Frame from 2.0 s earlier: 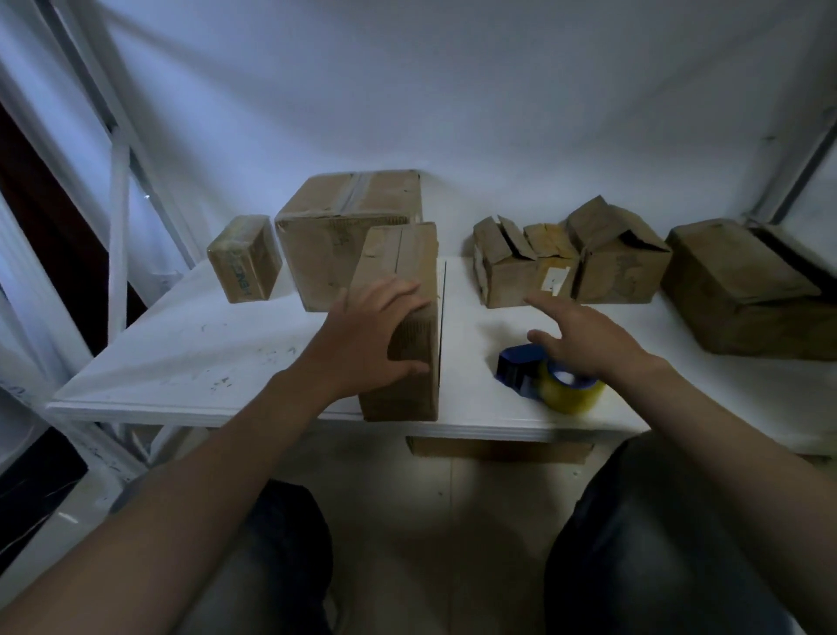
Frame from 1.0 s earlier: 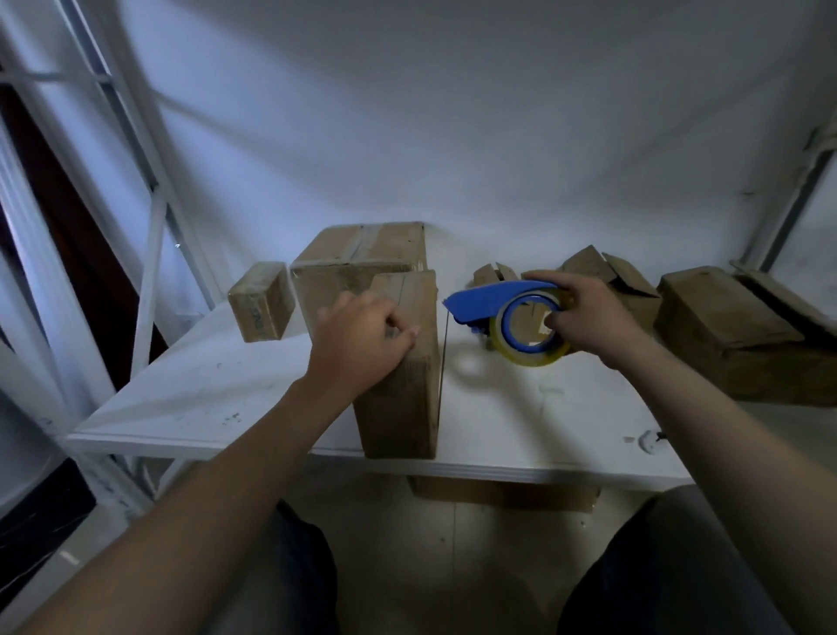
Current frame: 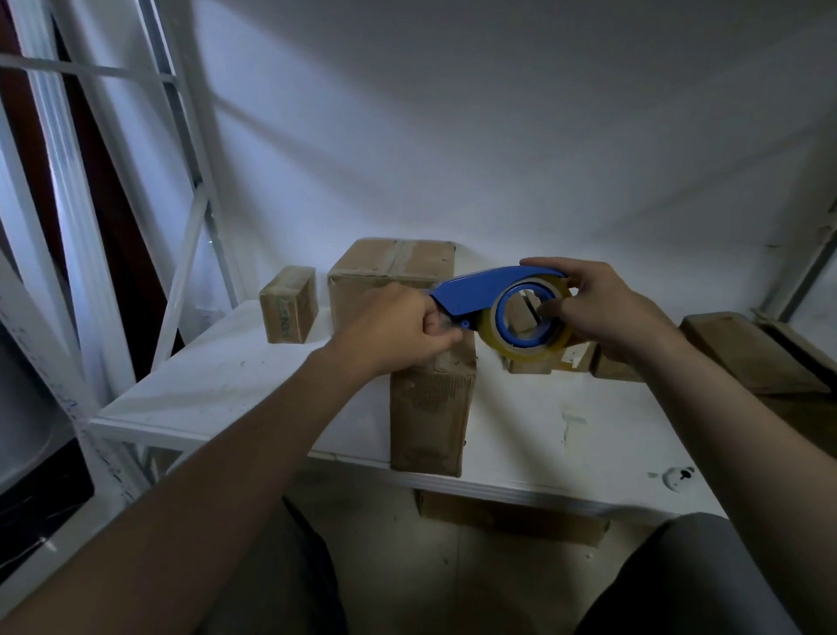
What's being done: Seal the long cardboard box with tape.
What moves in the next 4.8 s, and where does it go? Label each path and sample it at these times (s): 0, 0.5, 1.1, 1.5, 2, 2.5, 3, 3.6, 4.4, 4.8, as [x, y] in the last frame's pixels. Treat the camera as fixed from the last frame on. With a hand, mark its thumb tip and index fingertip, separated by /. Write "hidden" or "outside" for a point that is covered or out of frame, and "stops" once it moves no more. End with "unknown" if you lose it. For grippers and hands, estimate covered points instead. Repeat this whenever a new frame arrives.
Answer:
blue tape dispenser with tape roll: [510, 306] [516, 284] [519, 278] [524, 276] [530, 276] [531, 290] [532, 282] [532, 307] [540, 337] [563, 363]
left hand: [454, 329]/[425, 342] [436, 307]/[451, 323] [466, 303]/[473, 316] [460, 305]/[465, 315] [475, 302]/[477, 303] [463, 329]/[465, 334] [454, 308]/[481, 334] [449, 313]/[449, 330] [398, 331]/[398, 342] [373, 350]/[372, 375]
right hand: [542, 306]/[524, 261] [549, 288]/[534, 241] [555, 284]/[543, 233] [560, 283]/[550, 232] [562, 285]/[553, 233] [563, 294]/[550, 246] [568, 287]/[556, 235] [565, 310]/[541, 247] [579, 348]/[556, 290] [600, 374]/[581, 322]

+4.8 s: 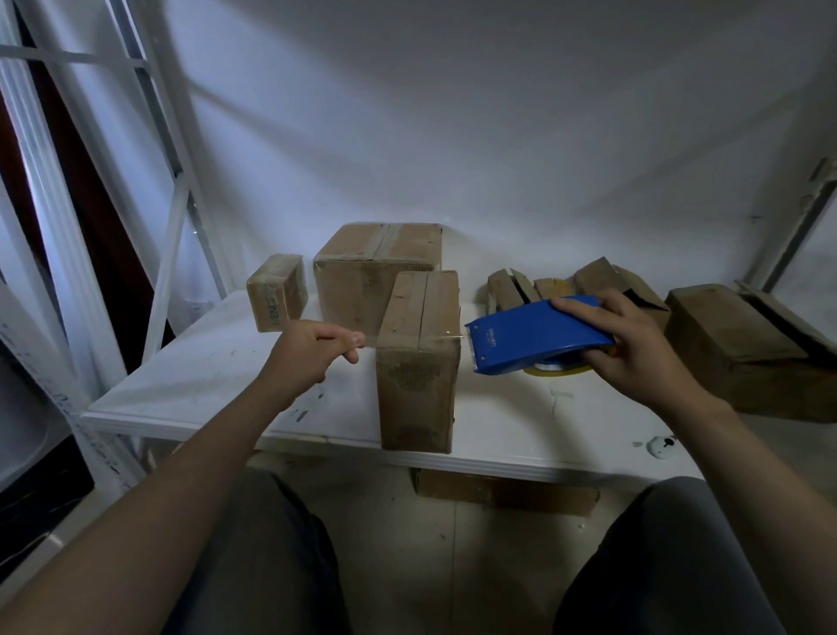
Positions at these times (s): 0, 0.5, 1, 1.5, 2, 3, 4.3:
blue tape dispenser with tape roll: [541, 335] [526, 338] [513, 348] [509, 349] [516, 350] [526, 349] [522, 346]
left hand: [356, 331]/[357, 355] [358, 330]/[360, 347] [366, 340]/[367, 345] [365, 315]/[361, 312] [422, 323]/[409, 294] [439, 323]/[439, 306] [460, 334]/[441, 304]
right hand: [580, 345]/[559, 294] [563, 351]/[543, 301] [545, 365]/[533, 318] [543, 367]/[531, 319] [548, 371]/[538, 324] [560, 368]/[547, 323] [538, 345]/[519, 300]

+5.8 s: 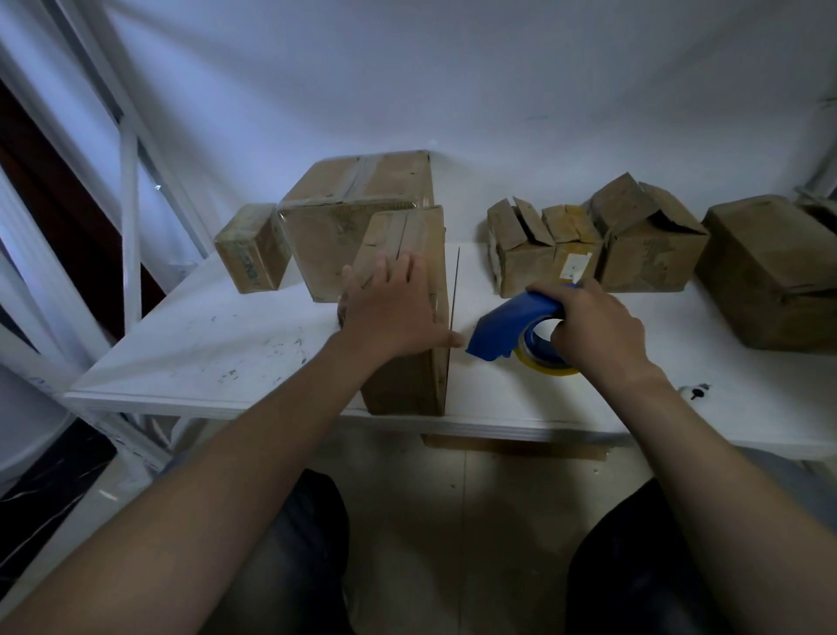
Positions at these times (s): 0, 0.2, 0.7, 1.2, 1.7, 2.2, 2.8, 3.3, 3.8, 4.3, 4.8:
long narrow cardboard box: [403, 313] [402, 312] [399, 311] [393, 311] [393, 309] [387, 307] [388, 309] [394, 312] [354, 317] [328, 329] [310, 350]
blue tape dispenser with tape roll: [526, 329] [526, 323] [510, 362] [441, 368] stops
left hand: [463, 327]/[422, 250] [444, 284]/[429, 253] [430, 306]/[413, 259] [389, 277]/[373, 241] [359, 280]/[354, 253] [381, 278]/[377, 242] [371, 319]/[348, 259] [448, 302]/[409, 258] [305, 303]/[309, 254] [273, 304]/[253, 265] [324, 262]/[294, 221]
right hand: [557, 331]/[528, 287] [570, 328]/[538, 279] [544, 361]/[546, 341] [410, 271]/[418, 256] [416, 276]/[425, 245] [399, 264]/[397, 240] [394, 328]/[416, 249] [457, 265]/[455, 246] [405, 248]/[417, 208] [366, 249]/[375, 220] [339, 281]/[344, 218]

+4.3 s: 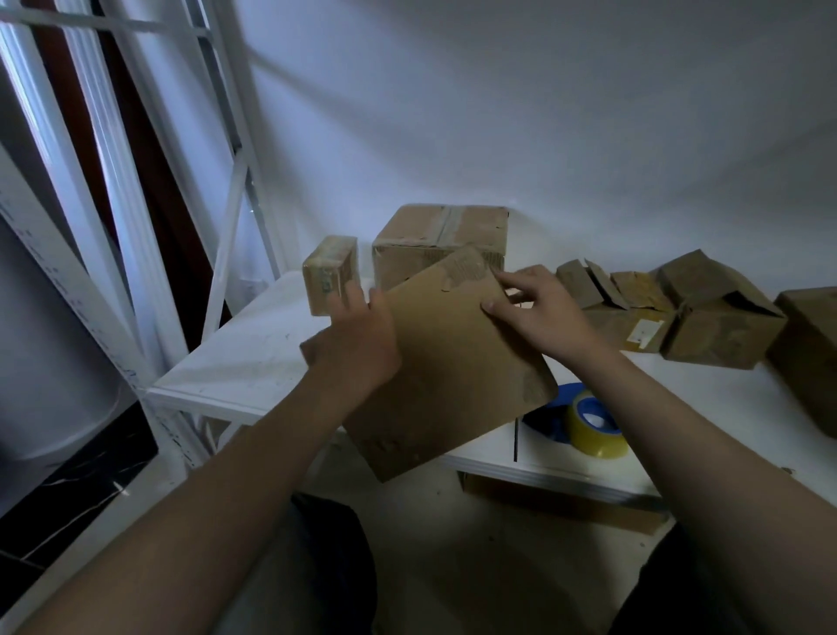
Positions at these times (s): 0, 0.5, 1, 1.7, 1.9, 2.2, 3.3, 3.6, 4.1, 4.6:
long narrow cardboard box: [434, 363] [440, 379] [493, 358] [465, 355] [473, 353] [473, 354] [472, 354] [478, 358] [471, 357] [471, 357]
blue tape dispenser with tape roll: [582, 419] [582, 419] [582, 419] [582, 419] [582, 419] [582, 419] [638, 370] [661, 315] [607, 291] [570, 321]
left hand: [388, 333]/[374, 295] [469, 304]/[441, 264] [462, 372]/[465, 318] [441, 368]/[442, 317] [454, 369]/[452, 318] [472, 368]/[464, 312] [528, 336]/[531, 318] [569, 331]/[544, 305] [470, 282]/[469, 277] [457, 309]/[447, 296]
right hand: [486, 295]/[489, 269] [477, 322]/[492, 268] [505, 363]/[508, 294] [487, 373]/[482, 311] [490, 381]/[491, 323] [504, 378]/[510, 311] [655, 382]/[636, 333] [661, 325]/[654, 262] [620, 294]/[615, 224] [602, 323]/[587, 243]

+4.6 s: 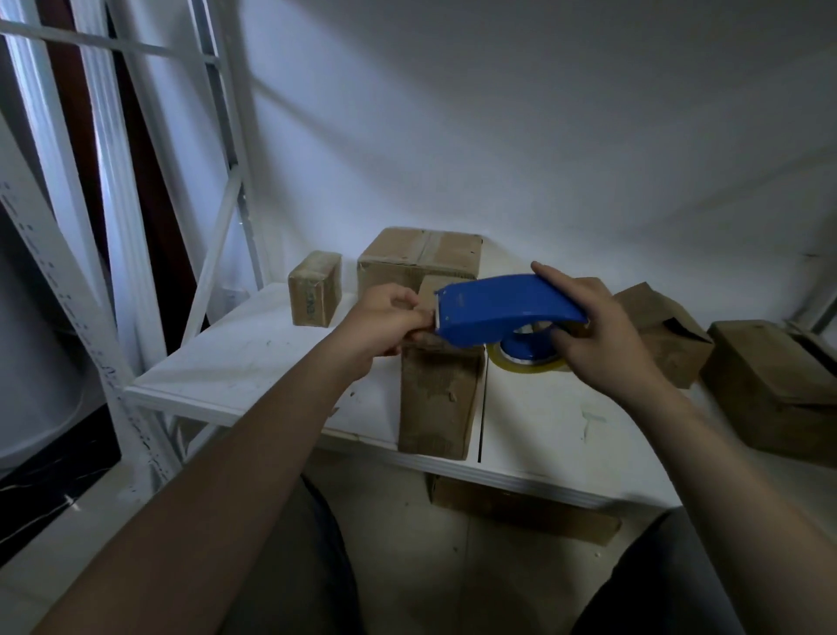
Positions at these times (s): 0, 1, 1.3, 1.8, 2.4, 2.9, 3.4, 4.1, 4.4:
blue tape dispenser with tape roll: [515, 317] [570, 349] [560, 349] [545, 356] [542, 358] [545, 359] [541, 358] [542, 363] [584, 364]
left hand: [431, 315]/[423, 304] [384, 335]/[350, 343] [381, 336]/[350, 346] [391, 345]/[364, 352] [382, 335]/[374, 329] [468, 336]/[425, 289] [429, 328]/[416, 289] [477, 334]/[466, 314] [478, 333]/[468, 317]
right hand: [551, 332]/[538, 264] [604, 370]/[590, 318] [596, 369]/[584, 320] [578, 378]/[562, 333] [572, 383]/[561, 336] [575, 386]/[563, 340] [573, 383]/[560, 337] [573, 388]/[564, 342] [610, 389]/[605, 341]

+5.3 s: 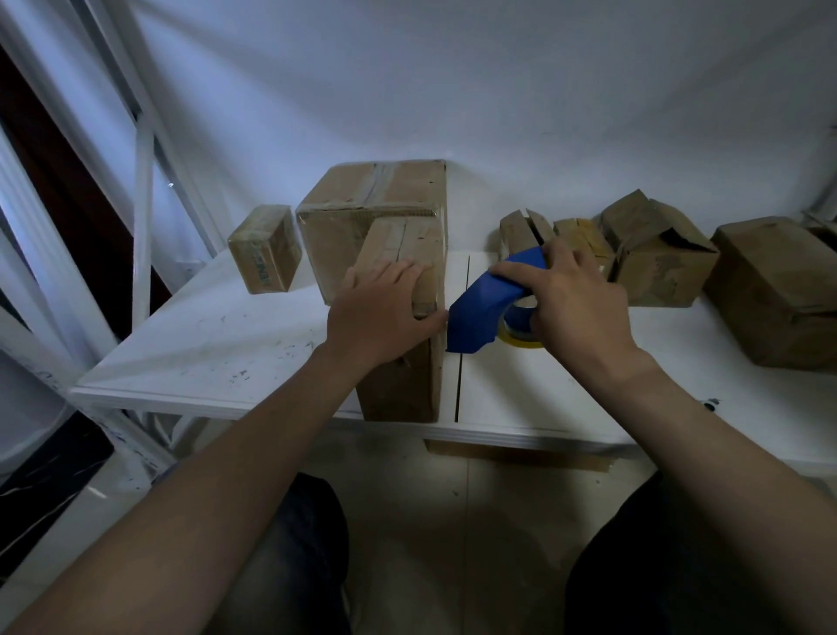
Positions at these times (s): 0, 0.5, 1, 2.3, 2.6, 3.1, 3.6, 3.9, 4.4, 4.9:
long narrow cardboard box: [399, 319] [400, 319] [403, 318] [404, 317] [406, 318] [400, 318] [401, 315] [401, 314] [404, 320] [259, 286]
blue tape dispenser with tape roll: [502, 304] [519, 343] [535, 384] [484, 371] stops
left hand: [447, 309]/[421, 261] [445, 311]/[421, 260] [460, 321]/[422, 258] [361, 273]/[368, 269] [355, 285]/[391, 298] [408, 295]/[420, 279] [400, 314]/[392, 264] [399, 310]/[373, 280] [396, 350]/[388, 315] [244, 317]/[242, 305]
right hand: [519, 302]/[498, 262] [541, 319]/[507, 299] [566, 377]/[560, 354] [435, 274]/[436, 265] [456, 282]/[423, 302] [389, 278]/[382, 256] [405, 315]/[409, 264] [408, 313]/[446, 255] [412, 352]/[424, 305] [279, 324]/[280, 280]

